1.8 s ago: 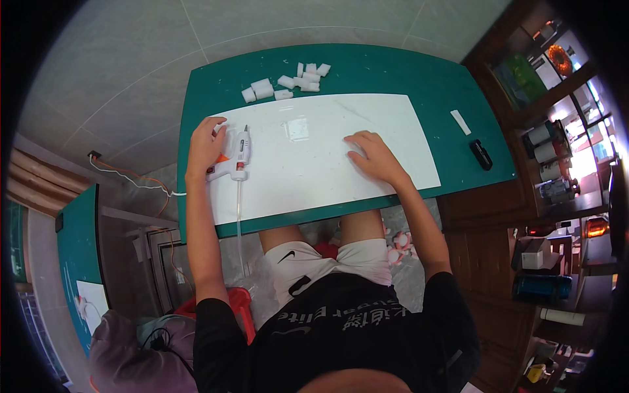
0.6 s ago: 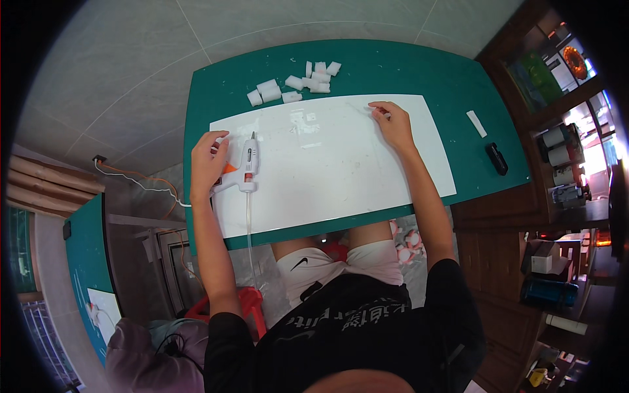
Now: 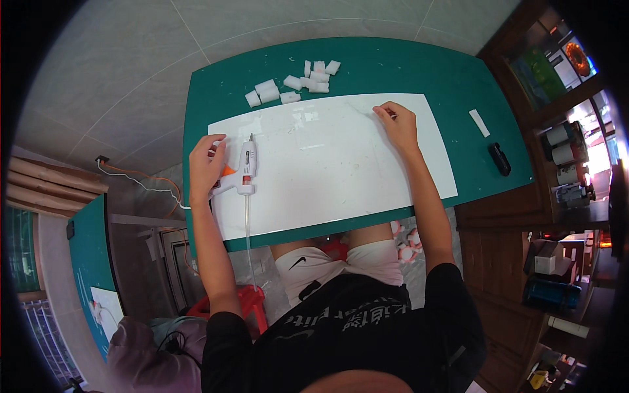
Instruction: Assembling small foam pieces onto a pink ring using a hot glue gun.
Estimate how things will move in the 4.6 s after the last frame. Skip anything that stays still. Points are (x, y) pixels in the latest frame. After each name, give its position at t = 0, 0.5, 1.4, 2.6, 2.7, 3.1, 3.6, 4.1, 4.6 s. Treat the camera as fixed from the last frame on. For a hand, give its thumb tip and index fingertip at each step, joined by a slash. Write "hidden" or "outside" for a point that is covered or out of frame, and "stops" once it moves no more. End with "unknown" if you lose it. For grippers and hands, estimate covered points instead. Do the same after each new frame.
left hand: (222, 143)/(223, 137) (224, 143)/(225, 137) (225, 141)/(227, 135) (218, 143)/(219, 137) (216, 143)/(217, 137) (215, 143)/(216, 137) (214, 137)/(214, 132) (214, 133)/(215, 127) (212, 130)/(214, 124)
right hand: (375, 110)/(379, 110) (376, 113)/(378, 113) (370, 108)/(368, 105) (385, 112)/(385, 109) (383, 113)/(384, 108) (403, 111)/(401, 111) (418, 131)/(418, 127) (411, 131)/(416, 127) (413, 120)/(417, 126)

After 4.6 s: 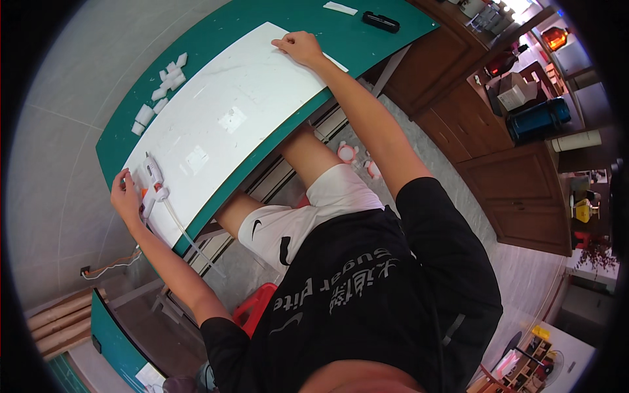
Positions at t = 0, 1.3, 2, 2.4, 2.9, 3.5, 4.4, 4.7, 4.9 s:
left hand: (126, 174)/(126, 169) (124, 255)/(119, 242) (272, 244)/(273, 240) (256, 234)/(258, 233) (255, 232)/(261, 235) (240, 217)/(252, 226) (239, 232)/(254, 241) (240, 231)/(254, 242) (243, 228)/(257, 240)
right hand: (271, 45)/(282, 48) (303, 35)/(296, 34) (367, 159)/(370, 164) (366, 161)/(366, 173) (366, 156)/(370, 164) (359, 158)/(357, 163) (341, 144)/(345, 143) (336, 140)/(334, 139) (300, 173)/(297, 171)

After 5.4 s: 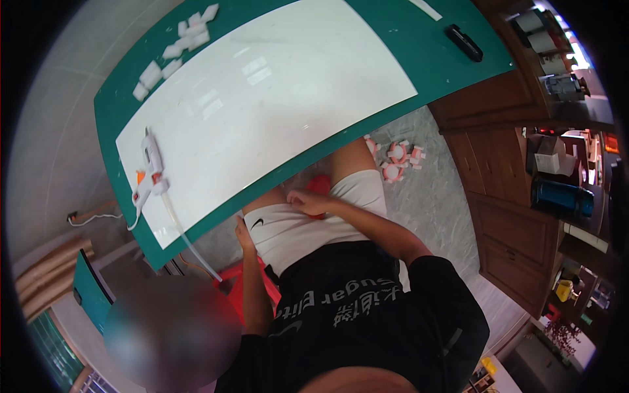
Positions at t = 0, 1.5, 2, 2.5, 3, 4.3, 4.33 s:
left hand: (236, 215)/(252, 220) (277, 284)/(276, 282) (301, 298)/(298, 293) (293, 298)/(291, 286) (295, 301)/(287, 284) (122, 244)/(122, 237) (117, 235)/(116, 228)
right hand: (292, 206)/(287, 200) (294, 166)/(289, 160) (298, 168)/(294, 165) (299, 172)/(297, 169) (298, 168)/(294, 163) stops

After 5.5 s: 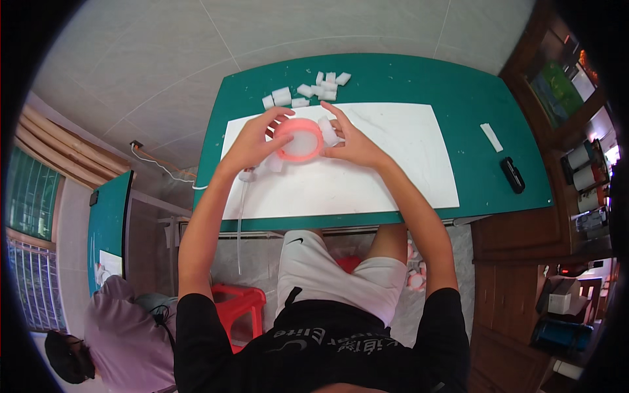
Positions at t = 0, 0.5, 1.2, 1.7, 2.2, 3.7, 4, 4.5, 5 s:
white hot glue gun: (250, 167) (250, 167) (248, 161) (249, 160) (236, 144) (267, 122) (266, 125) (260, 132) (256, 138)
pink ring with foam blocks: (298, 140) (307, 130) (318, 128) (319, 126) (320, 121) (320, 123) (320, 122) (324, 119) (327, 115)
left hand: (289, 137)/(290, 114) (243, 137)/(242, 115) (217, 184)/(228, 159) (229, 178)/(239, 158) (229, 161)/(230, 145) (267, 140)/(266, 150) (267, 142)/(268, 143) (258, 149)/(254, 133) (249, 158)/(249, 140)
right hand: (320, 155)/(322, 104) (326, 141)/(334, 100) (333, 136)/(339, 100) (334, 137)/(344, 97) (335, 135)/(348, 95) (336, 135)/(346, 99) (336, 134)/(346, 97) (337, 132)/(348, 97) (340, 128)/(353, 94)

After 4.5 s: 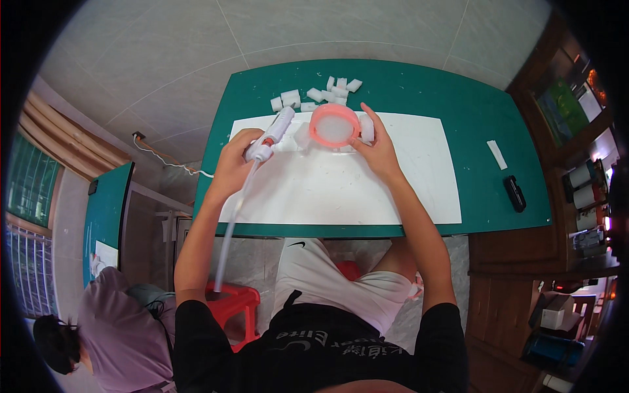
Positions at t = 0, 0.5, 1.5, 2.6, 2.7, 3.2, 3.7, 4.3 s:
pink ring with foam blocks: (334, 126) (337, 122) (335, 123) (338, 120) (338, 121) (351, 132) (359, 137) (357, 138)
white foam block: (291, 98) (291, 98) (291, 99) (324, 102) (324, 102) (324, 119) (327, 134) (325, 136)
left hand: (267, 153)/(264, 135) (256, 159)/(257, 141) (286, 107)/(293, 94) (325, 109)/(321, 94) (326, 109)/(323, 93) (320, 126)/(320, 115) (324, 137)/(321, 124) (323, 139)/(322, 129)
right hand: (348, 140)/(361, 106) (351, 136)/(366, 103) (349, 138)/(364, 102) (351, 135)/(365, 101) (351, 135)/(366, 101) (370, 133)/(382, 95) (375, 122)/(386, 109) (371, 121)/(381, 107)

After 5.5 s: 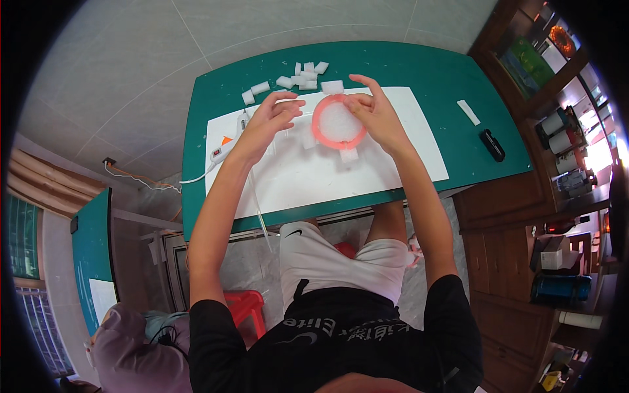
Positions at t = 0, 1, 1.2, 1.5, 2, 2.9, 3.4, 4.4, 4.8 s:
white hot glue gun: (241, 128) (241, 128) (241, 128) (241, 128) (243, 135) (269, 110) (286, 115) (283, 118) (265, 114)
pink ring with foam blocks: (339, 122) (315, 103) (319, 103) (329, 102) (330, 107) (328, 114) stops
white foam block: (308, 138) (308, 137) (311, 138) (323, 136) (328, 138) stops
left hand: (296, 109)/(292, 94) (303, 109)/(296, 96) (306, 111)/(299, 97) (281, 124)/(275, 108) (223, 161)/(231, 136) (266, 131)/(263, 122) (283, 137)/(279, 134) (279, 141)/(275, 131) (260, 137)/(255, 119)
right hand: (349, 101)/(353, 80) (343, 137)/(348, 93) (329, 131)/(345, 89) (335, 123)/(352, 89) (338, 124)/(354, 92) (338, 132)/(353, 96) stops

